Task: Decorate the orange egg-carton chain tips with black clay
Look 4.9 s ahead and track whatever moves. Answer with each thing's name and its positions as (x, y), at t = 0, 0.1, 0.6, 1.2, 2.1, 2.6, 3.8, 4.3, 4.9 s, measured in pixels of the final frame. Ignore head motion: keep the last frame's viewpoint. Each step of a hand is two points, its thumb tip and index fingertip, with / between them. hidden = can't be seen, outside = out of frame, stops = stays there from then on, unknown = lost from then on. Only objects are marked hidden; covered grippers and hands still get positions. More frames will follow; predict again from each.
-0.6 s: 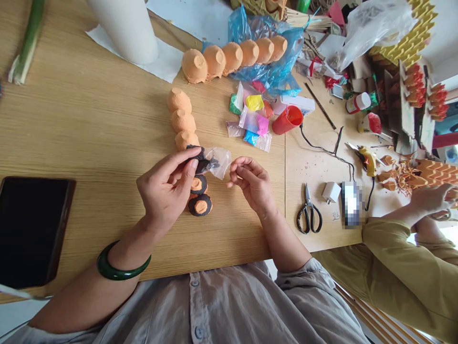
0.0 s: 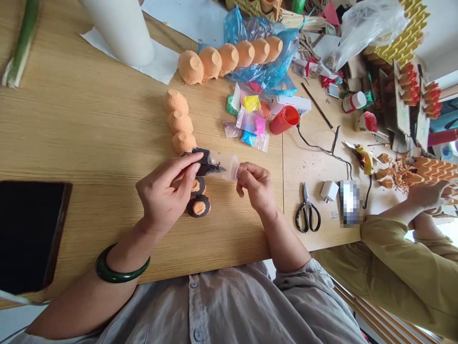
small clear bag of black clay: (214, 165) (213, 166) (219, 169) (207, 190) (206, 193) (205, 197) (207, 195) (208, 196) (215, 208)
left hand: (196, 165)/(205, 159) (195, 164)/(204, 157) (204, 172)/(214, 164) (212, 179)/(213, 183) (213, 180)/(206, 190) (210, 176)/(207, 190) (217, 183)/(220, 186) (212, 181)/(217, 187) (226, 189)/(223, 198)
right hand: (229, 167)/(236, 184) (237, 162)/(237, 181) (233, 163)/(234, 175) (209, 188)/(219, 189) (208, 190)/(221, 197) (213, 190)/(223, 197) (225, 184)/(222, 190) (219, 187)/(210, 184) (218, 188)/(217, 178)

